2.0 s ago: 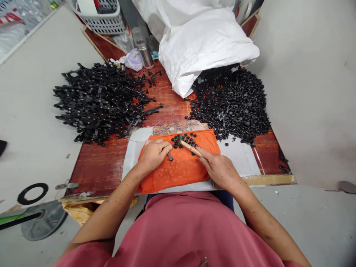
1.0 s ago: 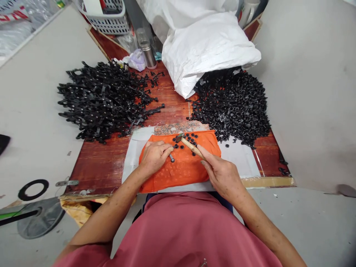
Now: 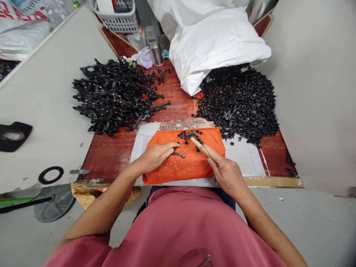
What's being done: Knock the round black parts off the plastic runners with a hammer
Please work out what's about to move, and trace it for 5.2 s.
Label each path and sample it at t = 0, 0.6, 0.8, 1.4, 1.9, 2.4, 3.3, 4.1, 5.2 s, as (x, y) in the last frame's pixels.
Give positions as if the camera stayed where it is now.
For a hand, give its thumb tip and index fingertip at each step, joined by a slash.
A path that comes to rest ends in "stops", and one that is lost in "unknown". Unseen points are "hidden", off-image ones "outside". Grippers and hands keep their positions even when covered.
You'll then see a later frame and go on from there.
small wooden-handled hammer: (201, 147) (205, 152) (207, 153) (211, 151) (208, 151) (207, 150) (190, 139) (242, 157) (240, 157)
black plastic runner strip: (177, 154) (177, 155) (170, 161) (165, 148) (171, 145) (173, 147) (175, 146) hidden hidden
left hand: (174, 150)/(180, 147) (167, 162)/(176, 170) (170, 157)/(172, 163) (171, 133)/(175, 130) (174, 130)/(174, 133) (174, 133)/(174, 133) (172, 132)/(172, 131) (154, 53)/(149, 59) (183, 129)/(184, 130)
right hand: (209, 160)/(204, 145) (213, 166)/(208, 152) (214, 167)/(210, 153) (218, 164)/(214, 152) (216, 164)/(211, 151) (215, 163)/(211, 151) (200, 150)/(194, 136) (248, 170)/(243, 157) (244, 170)/(239, 159)

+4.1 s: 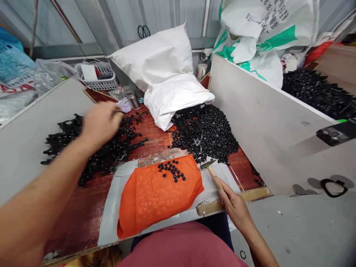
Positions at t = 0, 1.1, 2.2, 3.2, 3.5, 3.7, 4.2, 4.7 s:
small wooden-handled hammer: (215, 177) (214, 178) (213, 179) (183, 176) (178, 178) (177, 180) (193, 176) (199, 189)
black plastic runner strip: hidden (147, 179) (160, 175) (162, 175) (162, 177) (162, 177) (155, 183) (172, 191)
left hand: (123, 112)/(121, 113) (156, 163)/(157, 164) (157, 176)/(156, 183) (159, 177)/(158, 182) (159, 177)/(158, 182) (159, 178)/(159, 181) (153, 182)/(156, 181) (170, 182)/(164, 192)
right hand: (221, 190)/(216, 178) (219, 190)/(215, 180) (217, 190)/(215, 180) (194, 190)/(187, 174) (188, 190)/(181, 176) (188, 191)/(181, 177) (202, 192)/(196, 176) (209, 204)/(203, 188)

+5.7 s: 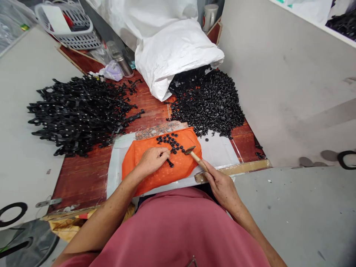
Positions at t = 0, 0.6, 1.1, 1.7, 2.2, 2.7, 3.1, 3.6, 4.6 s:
small wooden-handled hammer: (199, 161) (199, 162) (189, 156) (190, 158) (190, 158) (194, 158) (190, 162) stops
black plastic runner strip: (169, 160) (170, 161) (172, 160) (171, 159) (167, 158) (158, 167) (158, 163) (166, 157) (167, 158)
left hand: (167, 153)/(167, 161) (170, 155)/(167, 162) (170, 154)/(167, 161) (165, 151)/(165, 150) (164, 161)/(162, 154) (158, 159)/(160, 146) (156, 148)/(157, 152) (165, 146)/(163, 149) (165, 151)/(164, 150)
right hand: (208, 173)/(202, 159) (208, 174)/(202, 160) (201, 169)/(195, 154) (200, 170)/(194, 156) (201, 172)/(194, 158) (205, 173)/(198, 158) (201, 175)/(194, 162) stops

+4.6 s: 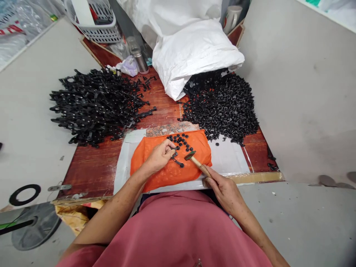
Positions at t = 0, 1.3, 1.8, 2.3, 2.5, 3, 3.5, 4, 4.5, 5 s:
small wooden-handled hammer: (199, 165) (197, 149) (195, 153) (224, 159) (223, 159) stops
black plastic runner strip: hidden hidden hidden hidden hidden (215, 95) (208, 106) (171, 148) (170, 162) (182, 149)
right hand: (210, 178)/(202, 164) (204, 165)/(198, 149) (205, 166)/(200, 151) (230, 172)/(224, 160) (229, 171)/(222, 159) (228, 172)/(221, 160) stops

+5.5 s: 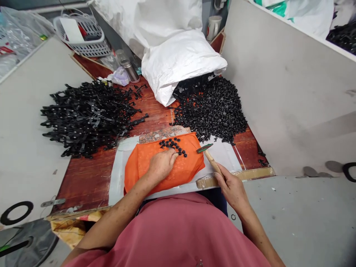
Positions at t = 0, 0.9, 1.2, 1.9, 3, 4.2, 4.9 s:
small wooden-handled hammer: (212, 160) (203, 159) (203, 159) (202, 158) (191, 154) (201, 163) (202, 162)
black plastic runner strip: (176, 153) (178, 153) (172, 152) (170, 153) (173, 153) (159, 157) (167, 157)
left hand: (176, 154)/(175, 158) (178, 155)/(178, 154) (172, 154)/(171, 155) (168, 153)/(167, 160) (171, 154)/(169, 158) (151, 155)/(152, 162) (164, 151)/(159, 160)
right hand: (217, 173)/(213, 161) (209, 171)/(205, 159) (208, 171)/(205, 158) (208, 170)/(204, 159) (198, 168)/(193, 154) (207, 176)/(204, 163) (208, 175)/(204, 163)

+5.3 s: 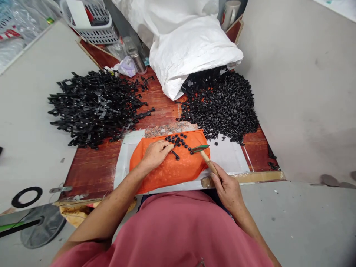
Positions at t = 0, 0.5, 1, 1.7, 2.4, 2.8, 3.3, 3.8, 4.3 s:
small wooden-handled hammer: (207, 160) (204, 154) (192, 150) (192, 153) (197, 157) (194, 156) (196, 157) (195, 157) (178, 138)
black plastic runner strip: (174, 152) (174, 154) (175, 154) (167, 154) (160, 149) (157, 147) (162, 145) (163, 144) (164, 142)
left hand: (172, 145)/(166, 154) (174, 146)/(168, 155) (174, 147)/(170, 156) (166, 148)/(167, 150) (159, 141)/(157, 145) (156, 135)/(152, 142) (161, 136)/(157, 142) stops
right hand: (214, 174)/(210, 161) (212, 169)/(208, 154) (202, 162)/(198, 148) (201, 167)/(197, 153) (207, 171)/(201, 157) (204, 168)/(199, 156) (205, 170)/(200, 158) (205, 170)/(200, 158) (189, 149)/(182, 136)

